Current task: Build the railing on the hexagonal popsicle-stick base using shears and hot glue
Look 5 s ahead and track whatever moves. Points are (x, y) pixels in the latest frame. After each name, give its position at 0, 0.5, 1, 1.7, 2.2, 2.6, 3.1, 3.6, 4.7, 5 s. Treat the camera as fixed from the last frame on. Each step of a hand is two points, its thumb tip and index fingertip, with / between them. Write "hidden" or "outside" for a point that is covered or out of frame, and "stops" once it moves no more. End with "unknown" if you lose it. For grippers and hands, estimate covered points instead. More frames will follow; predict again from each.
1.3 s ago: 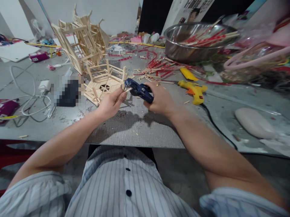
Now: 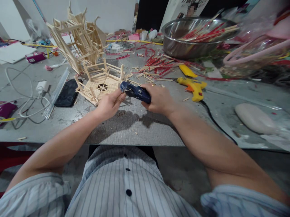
blue shears: (139, 93) (140, 93) (139, 92) (138, 92) (138, 93) (138, 93) (142, 85) (138, 91) stops
left hand: (126, 94)/(122, 101) (128, 95)/(121, 102) (125, 92)/(121, 98) (126, 95)/(123, 98) (126, 95)/(123, 99) (126, 95)/(121, 100) (126, 92)/(122, 97) (123, 95)/(125, 95) (123, 96)/(126, 97) (123, 95)/(125, 97)
right hand: (140, 102)/(135, 89) (140, 102)/(137, 94) (140, 101)/(135, 87) (141, 101)/(136, 89) (141, 101)/(137, 92) (141, 102)/(138, 93) (141, 96)/(138, 85) (141, 99)/(137, 84) (142, 100)/(140, 89) (142, 100)/(140, 90)

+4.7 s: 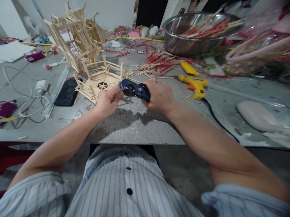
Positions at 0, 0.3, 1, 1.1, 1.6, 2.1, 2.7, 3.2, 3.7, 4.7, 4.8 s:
blue shears: (138, 90) (138, 90) (147, 81) (146, 83) (140, 88) (151, 82) stops
short wooden stick: (121, 91) (121, 91) (118, 87) (116, 85) (116, 86) stops
left hand: (123, 94)/(126, 95) (124, 93)/(125, 96) (116, 88)/(115, 92) (113, 87)/(112, 90) (110, 90)/(110, 92) (112, 90)/(111, 93) (110, 90)/(111, 92) (110, 89)/(109, 93) (109, 90)/(109, 94) (110, 90)/(110, 92) (110, 90)/(111, 92)
right hand: (143, 98)/(140, 87) (143, 98)/(140, 88) (143, 91)/(154, 81) (141, 92)/(154, 83) (136, 90)/(141, 85) (117, 89)/(118, 90) (117, 91)/(120, 95) (118, 91)/(120, 95) (117, 91)/(119, 94) (118, 86)/(119, 82) (116, 87)/(117, 83)

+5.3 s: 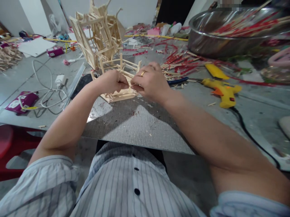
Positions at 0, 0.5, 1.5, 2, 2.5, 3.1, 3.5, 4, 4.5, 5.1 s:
short wooden stick: (130, 86) (124, 90) (124, 89) (124, 88) (125, 91) (125, 91) (125, 91) (125, 91) (125, 91) (132, 93)
left hand: (126, 86)/(125, 89) (112, 94)/(112, 91) (115, 92)/(110, 93) (115, 90)/(110, 93) (122, 91)/(124, 84) (129, 86)/(131, 88) (128, 86)/(129, 88) (120, 71)/(119, 69) (111, 69)/(109, 81) (133, 92)/(132, 90)
right hand: (130, 85)/(132, 86) (133, 85)/(132, 88) (134, 85)/(132, 89) (134, 85)/(131, 88) (136, 88)/(132, 78) (136, 80)/(132, 82) (134, 80)/(132, 83) (149, 67)/(144, 72) (135, 89)/(133, 89) (132, 94)/(133, 96)

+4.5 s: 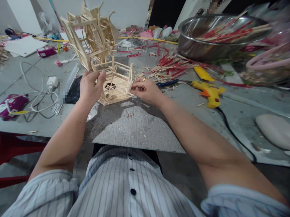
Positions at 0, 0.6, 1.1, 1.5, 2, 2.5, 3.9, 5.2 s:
short wooden stick: (119, 94) (127, 95) (126, 98) (125, 99) (125, 98) (125, 98) (122, 96) (117, 88)
left hand: (105, 73)/(104, 83) (128, 95)/(126, 93) (124, 95)/(123, 97) (122, 94)/(123, 97) (121, 94)/(124, 97) (122, 94)/(124, 97) (103, 78)/(105, 84) (110, 91)/(111, 89)
right hand: (129, 91)/(128, 91) (127, 97)/(127, 99) (125, 99)/(127, 103) (124, 100)/(126, 104) (124, 100)/(126, 104) (124, 99)/(126, 103) (132, 92)/(133, 94) (126, 91)/(119, 86)

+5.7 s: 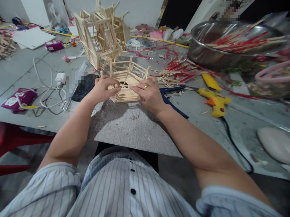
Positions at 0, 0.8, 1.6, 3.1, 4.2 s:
short wooden stick: (125, 89) (130, 93) stops
left hand: (119, 89)/(120, 89) (120, 89)/(120, 89) (118, 89)/(118, 89) (135, 89)/(137, 89) (122, 85)/(124, 78)
right hand: (135, 92)/(126, 89) (137, 90)/(130, 83) (139, 90)/(138, 88) (138, 90)/(137, 89) (139, 92)/(137, 85)

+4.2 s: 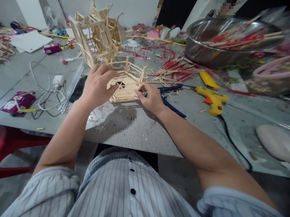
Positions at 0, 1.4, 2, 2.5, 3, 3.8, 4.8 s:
hexagonal wooden stick base: (122, 84) (120, 84) (120, 84) (120, 84) (120, 84) (120, 83) (127, 92)
left hand: (117, 86)/(120, 79) (114, 91)/(113, 85) (99, 82)/(99, 78) (93, 75)/(95, 77) (95, 74)/(97, 79) (91, 70)/(99, 82) (100, 78)/(97, 84)
right hand: (136, 93)/(134, 85) (138, 90)/(137, 80) (149, 83)/(147, 83) (150, 79)/(153, 87) (150, 78)/(153, 89) (143, 88)/(141, 88) (153, 81)/(153, 82)

